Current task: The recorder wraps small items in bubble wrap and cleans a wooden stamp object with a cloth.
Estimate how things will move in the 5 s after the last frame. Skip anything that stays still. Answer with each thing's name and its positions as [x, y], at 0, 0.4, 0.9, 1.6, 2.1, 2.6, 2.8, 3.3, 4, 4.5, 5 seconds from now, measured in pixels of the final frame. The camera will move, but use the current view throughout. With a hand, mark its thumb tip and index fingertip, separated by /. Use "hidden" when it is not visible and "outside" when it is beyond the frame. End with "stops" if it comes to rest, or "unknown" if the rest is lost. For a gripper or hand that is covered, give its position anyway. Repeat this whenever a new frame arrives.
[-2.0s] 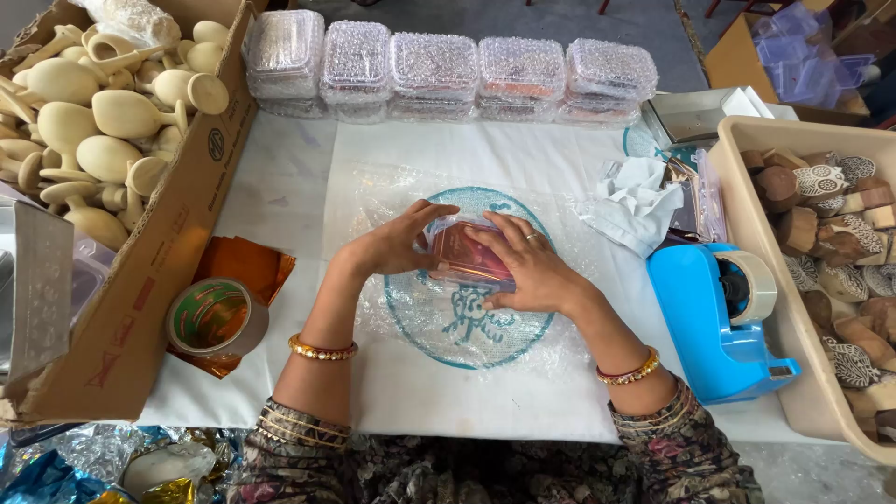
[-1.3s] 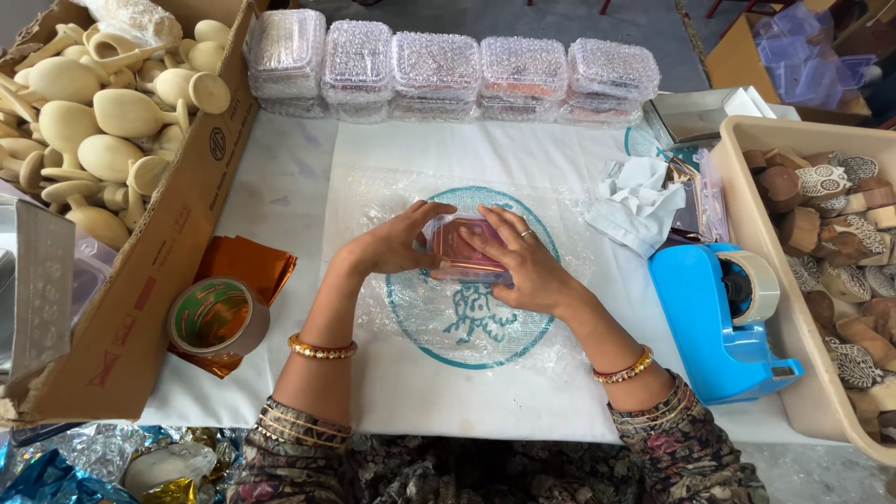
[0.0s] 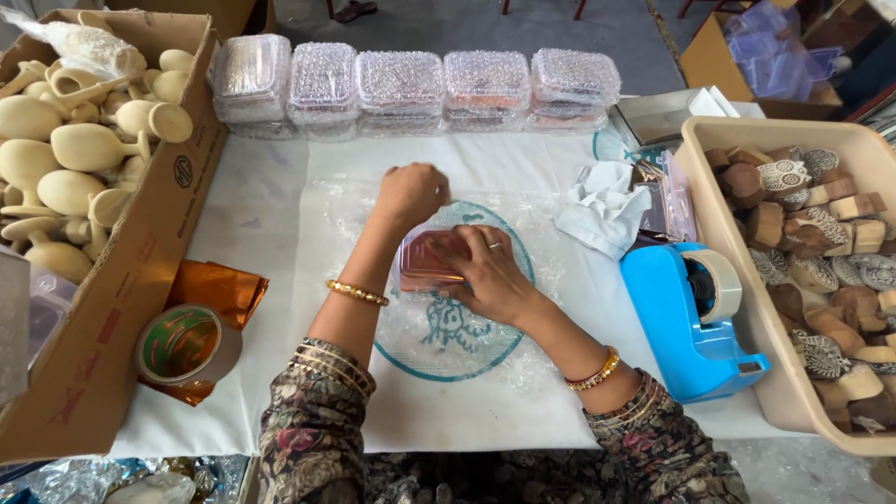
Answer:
clear bubble wrap sheet: [442, 280] [439, 288] [442, 282] [431, 275] [432, 253] [431, 243] [432, 244] [429, 244] [427, 241] [429, 240] [435, 241]
left hand: [439, 195]/[441, 200] [437, 235]/[441, 234] [424, 286]/[433, 244] [421, 277]/[433, 238] [433, 259]/[435, 238] [400, 243]/[414, 219] [402, 237]/[414, 199] [389, 284]/[399, 206] [432, 247]/[443, 236] stops
right hand: [440, 294]/[430, 243] [432, 293]/[441, 242] [440, 295]/[451, 241] [442, 359]/[437, 306] [462, 280]/[459, 281] [448, 224]/[448, 215] [445, 221]/[447, 213] [446, 225]/[448, 218] [447, 219]/[448, 213] [532, 190]/[510, 166] [526, 213]/[523, 209]

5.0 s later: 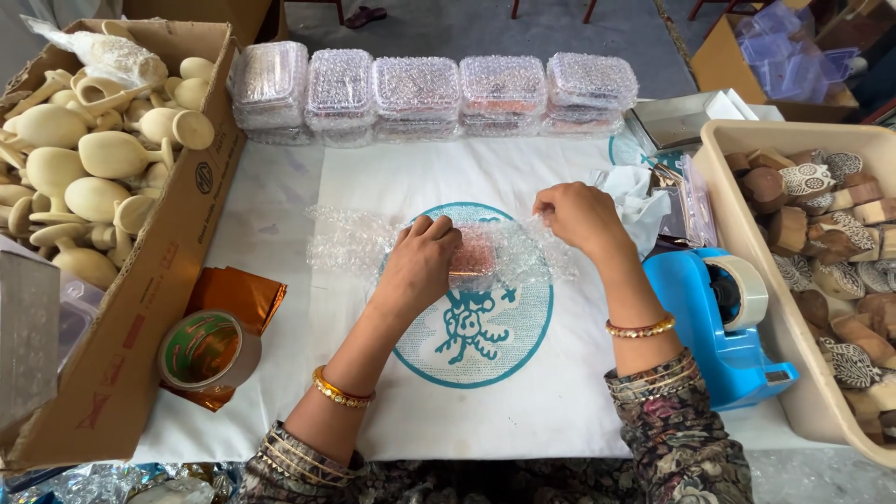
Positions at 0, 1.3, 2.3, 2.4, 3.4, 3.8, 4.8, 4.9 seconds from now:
left hand: [449, 255]/[458, 242] [400, 272]/[396, 232] [355, 213]/[309, 185] [366, 238]/[320, 195] [360, 228]/[326, 212] [357, 240]/[349, 211] [418, 231]/[402, 172] [419, 228]/[404, 175]
right hand: [541, 220]/[539, 216] [442, 259]/[433, 233] [447, 259]/[428, 243] [447, 259]/[428, 243] [452, 266]/[406, 244] [461, 270]/[409, 246] [446, 272]/[422, 260] [442, 276]/[421, 259]

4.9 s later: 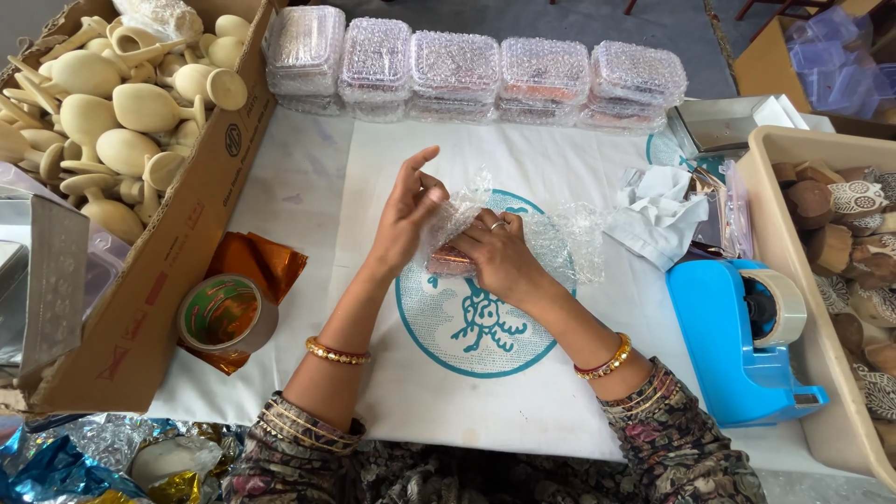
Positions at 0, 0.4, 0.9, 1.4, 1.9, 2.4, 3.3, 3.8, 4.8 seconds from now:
small clear plastic box with reddish contents: [466, 248] [466, 245] [476, 240] [480, 242] [474, 241] [478, 240] stops
clear bubble wrap sheet: [483, 235] [484, 234] [486, 233] [488, 235] [484, 236] [490, 236] [497, 234] [497, 233] [514, 240]
left hand: [446, 208]/[436, 153] [447, 234]/[457, 166] [467, 229]/[474, 170] [456, 213]/[464, 207] [453, 207]/[455, 204] [471, 239]/[488, 199] [481, 254]/[488, 187] [473, 252]/[493, 198] [487, 255]/[496, 211]
right hand: [463, 259]/[443, 240] [457, 259]/[454, 244] [498, 196]/[511, 176] [489, 212]/[493, 185] [497, 227]/[483, 227] [505, 221]/[497, 211] [507, 207]/[497, 200] [508, 208]/[496, 198] [622, 225]/[600, 194]

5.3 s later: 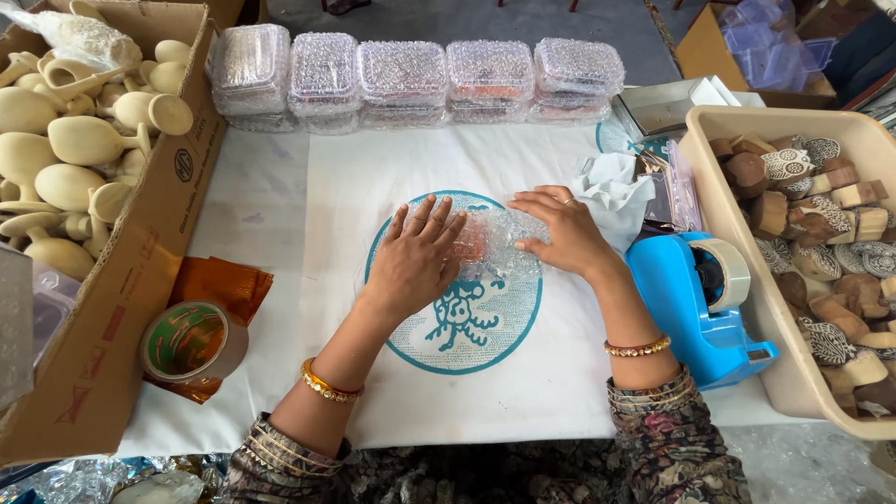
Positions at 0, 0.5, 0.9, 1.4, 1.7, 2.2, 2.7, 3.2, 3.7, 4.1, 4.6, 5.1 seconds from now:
clear bubble wrap sheet: [477, 239] [476, 239] [477, 236] [474, 240] [471, 241] [472, 242] [475, 238] [461, 238] [466, 239] [472, 241] [454, 240] [444, 241]
left hand: [456, 259]/[460, 213] [455, 258]/[460, 211] [456, 257]/[460, 211] [458, 258]/[460, 211] [459, 257]/[460, 212] [458, 258]/[460, 212] [459, 256]/[464, 212] [460, 257]/[470, 227] [462, 255]/[471, 225] [461, 258]/[470, 226] [455, 259]/[455, 216] [458, 237]/[450, 202]
right hand: [517, 252]/[508, 209] [523, 229]/[526, 211] [539, 203]/[542, 204] [527, 219]/[537, 214] [519, 224]/[535, 220] [522, 225]/[530, 209] [522, 231]/[538, 193] [499, 245]/[494, 235] [505, 242]/[535, 181] [514, 235]/[538, 209] [469, 213]/[475, 200] [461, 243]/[448, 218]

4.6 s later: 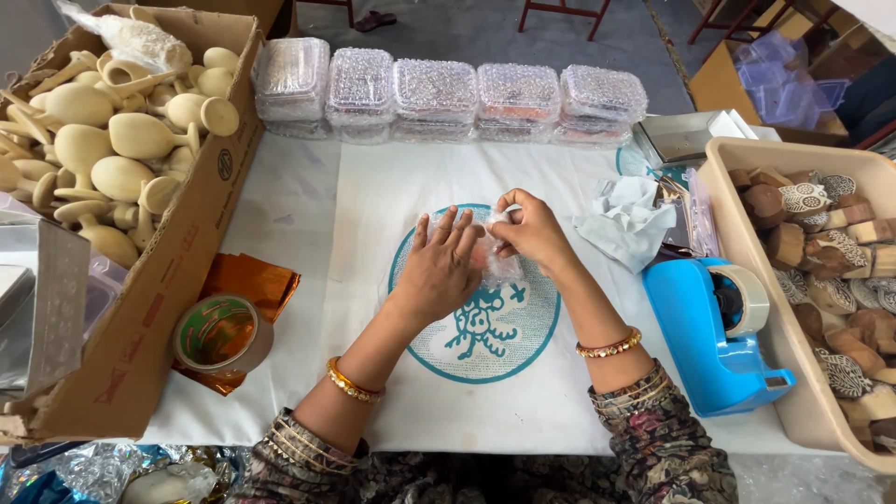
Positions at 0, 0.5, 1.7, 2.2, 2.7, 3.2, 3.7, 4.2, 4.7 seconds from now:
left hand: [474, 269]/[476, 227] [479, 247]/[472, 213] [441, 241]/[439, 208] [471, 285]/[442, 217] [452, 261]/[444, 224] [450, 253]/[445, 222] [472, 283]/[451, 221] [464, 266]/[451, 231] [450, 249]/[454, 233]
right hand: [489, 225]/[495, 212] [480, 254]/[468, 229] [469, 267]/[462, 236] [459, 268]/[447, 197] [448, 253]/[442, 212] [470, 283]/[448, 202] [453, 258]/[452, 210] [453, 242]/[457, 212] [457, 250]/[454, 231]

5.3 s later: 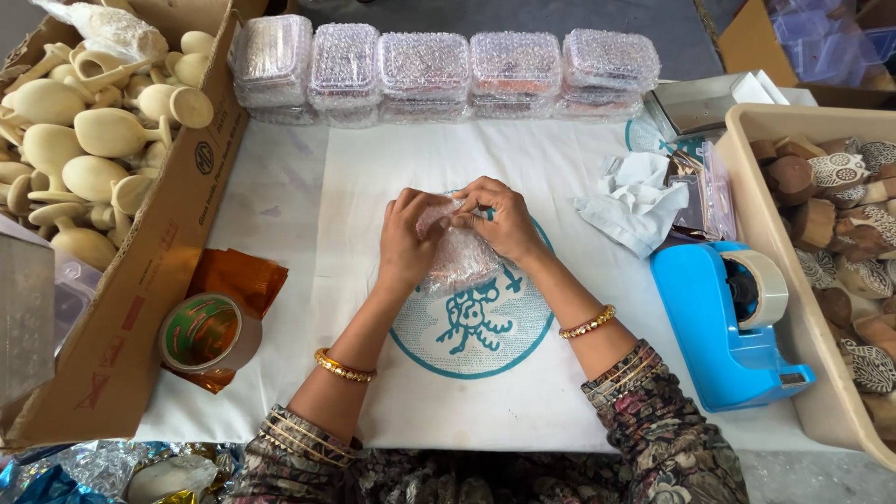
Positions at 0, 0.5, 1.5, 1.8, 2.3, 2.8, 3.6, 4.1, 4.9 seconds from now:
small clear plastic box with reddish contents: [456, 252] [453, 248] [455, 223] [456, 223] [461, 217] [457, 218] [470, 230] [477, 232] [468, 245]
clear bubble wrap sheet: [455, 246] [452, 243] [454, 219] [455, 217] [461, 211] [458, 214] [469, 226] [477, 227] [469, 242]
left hand: [448, 222]/[443, 200] [436, 211]/[429, 197] [447, 206]/[439, 191] [439, 196]/[438, 181] [457, 210]/[421, 166] [468, 209]/[440, 170] [457, 201]/[445, 177] [478, 222]/[460, 186] [475, 229]/[445, 204]
right hand: [450, 222]/[457, 215] [442, 225]/[459, 164] [450, 216]/[478, 136] [453, 216]/[462, 183] [456, 203]/[473, 181] [459, 228]/[471, 178] [475, 237]/[483, 187] [479, 216]/[487, 191] [786, 330]/[802, 334]

